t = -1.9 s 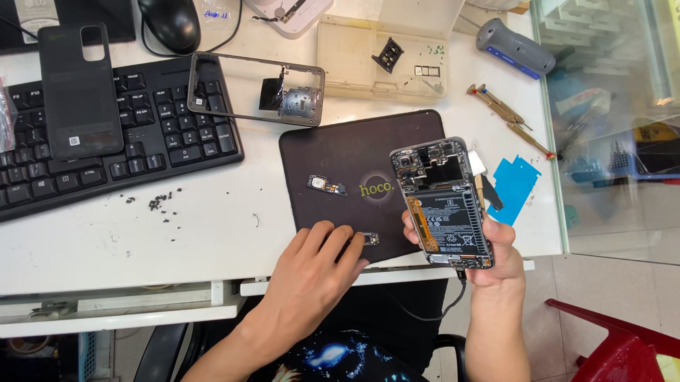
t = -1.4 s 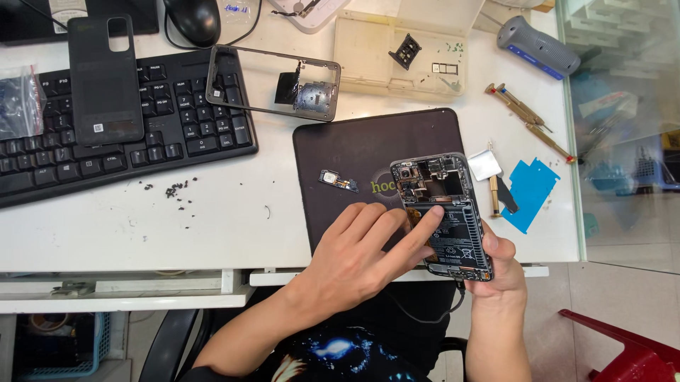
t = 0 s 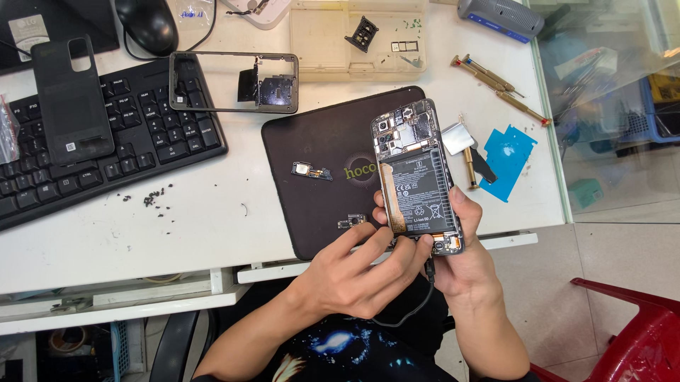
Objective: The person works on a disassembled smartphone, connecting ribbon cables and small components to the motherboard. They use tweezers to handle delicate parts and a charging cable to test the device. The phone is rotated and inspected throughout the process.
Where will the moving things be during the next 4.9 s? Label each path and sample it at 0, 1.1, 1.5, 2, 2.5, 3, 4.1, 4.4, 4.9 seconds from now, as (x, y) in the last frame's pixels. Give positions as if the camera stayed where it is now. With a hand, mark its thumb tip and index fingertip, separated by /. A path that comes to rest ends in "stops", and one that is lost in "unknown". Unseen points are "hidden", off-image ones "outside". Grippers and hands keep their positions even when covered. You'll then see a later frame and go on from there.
disassembled black smartphone: (418, 178) (403, 159) (403, 163) (400, 173) stops
curved metal tweezers: hidden (434, 159) (440, 159) (489, 211) (463, 243) (364, 244) (350, 251) stops
black charging cable: (426, 294) hidden hidden (437, 237) stops
left hand: (408, 262)/(428, 240) (355, 232)/(353, 205) (352, 231)/(351, 212) (338, 225)/(337, 217) (340, 233)/(341, 217) (336, 241)/(332, 228) (335, 244)/(331, 230) (334, 245)/(330, 230) (333, 249)/(330, 231)
right hand: (462, 182)/(393, 177) (392, 196)/(443, 144) (398, 190)/(448, 139) (477, 206)/(484, 191) (446, 236)/(453, 223) (377, 253)/(369, 237) (368, 249)/(356, 245) (367, 251)/(355, 245) (361, 251)/(355, 243)

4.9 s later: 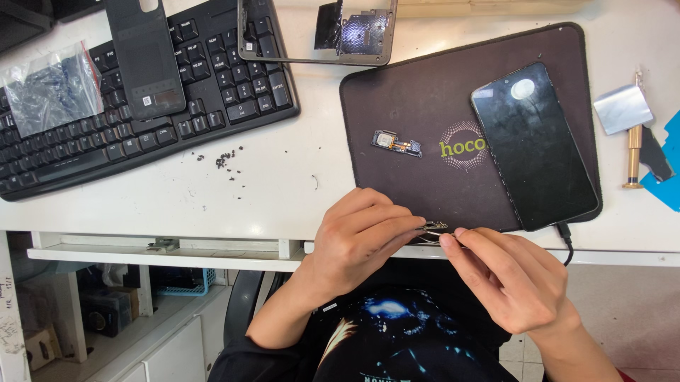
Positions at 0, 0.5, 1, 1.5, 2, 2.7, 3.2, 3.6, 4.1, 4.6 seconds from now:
small charging port circuit board: (435, 225) (435, 225) (436, 232) (437, 238) (436, 233) (434, 221) (425, 212) (437, 238) (436, 243) (442, 245)
curved metal tweezers: (438, 239) (436, 242) (438, 245) (440, 248) (448, 248) (454, 255) (479, 266) (488, 285) (467, 252) (467, 263)
left hand: (418, 238)/(419, 219) (409, 240)/(416, 225) (411, 242)/(416, 228) (413, 247)/(415, 235) (411, 243)/(415, 231) (414, 234)/(410, 228) (406, 226)/(406, 217) (415, 248)/(417, 235) (411, 253)/(417, 239) (417, 256)/(419, 238)
right hand: (454, 242)/(449, 235) (460, 252)/(446, 242) (460, 252)/(451, 237) (452, 257)/(454, 245) (458, 250)/(461, 244) (459, 264)/(455, 248) (481, 275)/(495, 264) (480, 277)/(499, 272) (486, 264)/(475, 254) (468, 268)/(460, 259)

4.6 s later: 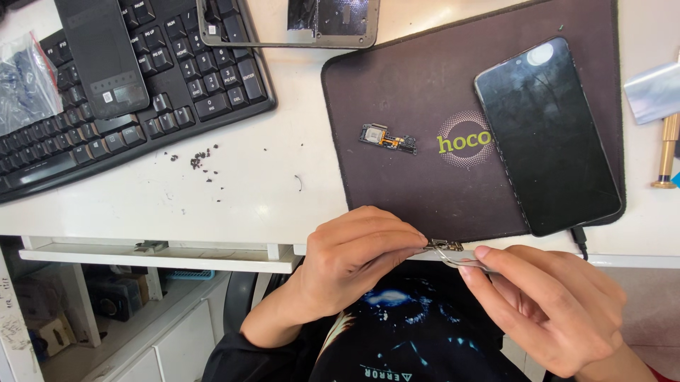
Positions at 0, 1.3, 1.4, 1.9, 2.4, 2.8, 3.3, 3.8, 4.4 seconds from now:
curved metal tweezers: (473, 263) (481, 254) (481, 254) (480, 255) (481, 256) (490, 257) (487, 258) (496, 262) (500, 265)
right hand: (474, 267)/(465, 260) (478, 263)/(468, 250) (479, 264)/(469, 251) (482, 266)/(468, 249) (486, 266)/(466, 250) (490, 262)/(473, 249) (475, 260)/(466, 246) (478, 263)/(473, 256) (490, 270)/(482, 257)

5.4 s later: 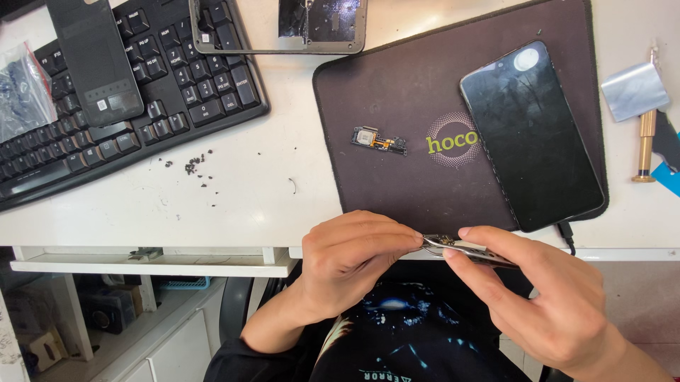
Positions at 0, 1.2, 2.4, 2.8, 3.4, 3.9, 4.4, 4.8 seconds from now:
disassembled black smartphone: (531, 136) (531, 136) (525, 142) (404, 223) (314, 232) outside outside (232, 371)
small charging port circuit board: (438, 240) (432, 199) hidden hidden (402, 189) stops
curved metal tweezers: (476, 253) outside outside stops
black charging cable: (569, 241) (569, 241) hidden hidden (415, 250) (389, 237) (384, 242) (395, 218)
left hand: (408, 251)/(414, 241) (409, 207)/(408, 196) (461, 255)/(444, 167) (358, 255)/(473, 203) (237, 268)/(321, 229) outside outside outside/(226, 378)
right hand: (468, 260)/(458, 246) outside (493, 214)/(657, 155) (409, 290)/(490, 257) (417, 302)/(425, 281) (377, 243)/(374, 234) (376, 214)/(366, 195) (394, 97)/(399, 85)

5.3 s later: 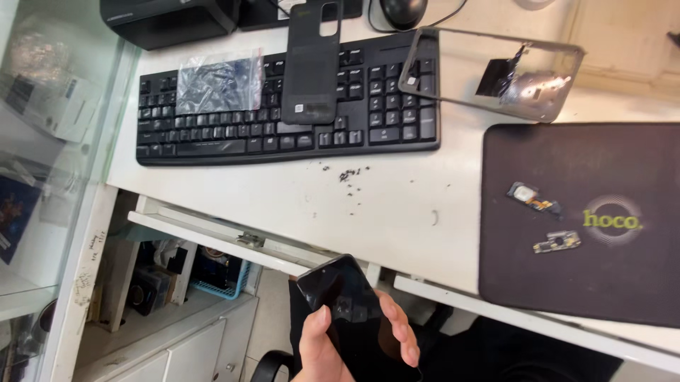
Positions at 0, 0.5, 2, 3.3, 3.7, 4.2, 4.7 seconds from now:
disassembled black smartphone: (356, 324) (410, 296) (456, 307) (511, 355) (510, 361) (505, 343) (521, 317)
left hand: (323, 303)/(385, 310) (363, 264)/(446, 276) (388, 271)/(456, 257) (444, 323)/(530, 309) (445, 332)/(533, 317) (439, 319)/(546, 301) (554, 347)/(580, 287)
right hand: (468, 166)/(470, 155) (498, 189)/(491, 169) outside/(558, 376) outside outside outside/(559, 329) (574, 374)/(574, 339)

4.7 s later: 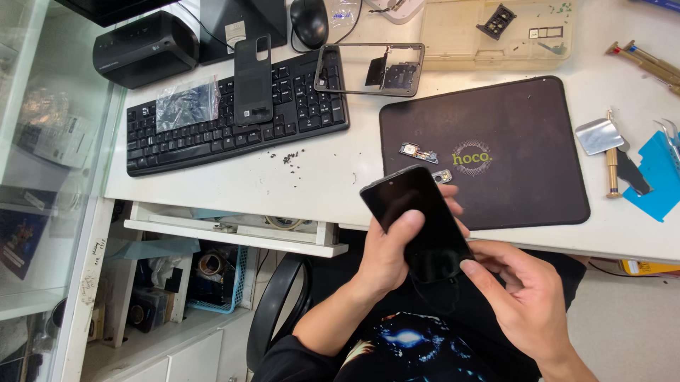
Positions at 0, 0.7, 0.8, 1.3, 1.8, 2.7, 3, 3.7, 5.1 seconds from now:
disassembled black smartphone: (416, 225) (412, 278) (412, 280) (416, 283) (437, 279) (430, 277) (432, 272) (444, 252) (449, 255)
black charging cable: (438, 302) (478, 256) (480, 257) (478, 262) hidden hidden hidden hidden hidden
left hand: (415, 219)/(444, 193) (401, 292)/(398, 280) (402, 307)/(400, 285) (409, 316)/(407, 297) (438, 297)/(428, 280) (444, 297)/(431, 280) (444, 287)/(434, 274) (454, 265)/(446, 254) (456, 269)/(448, 258)
right hand: (466, 268)/(465, 245) (442, 307)/(454, 291) (442, 309)/(451, 296) (442, 312)/(451, 298) (452, 291)/(467, 285) (450, 287)/(466, 278) (453, 281)/(464, 272) (463, 266)/(473, 256) (466, 269)/(474, 259)

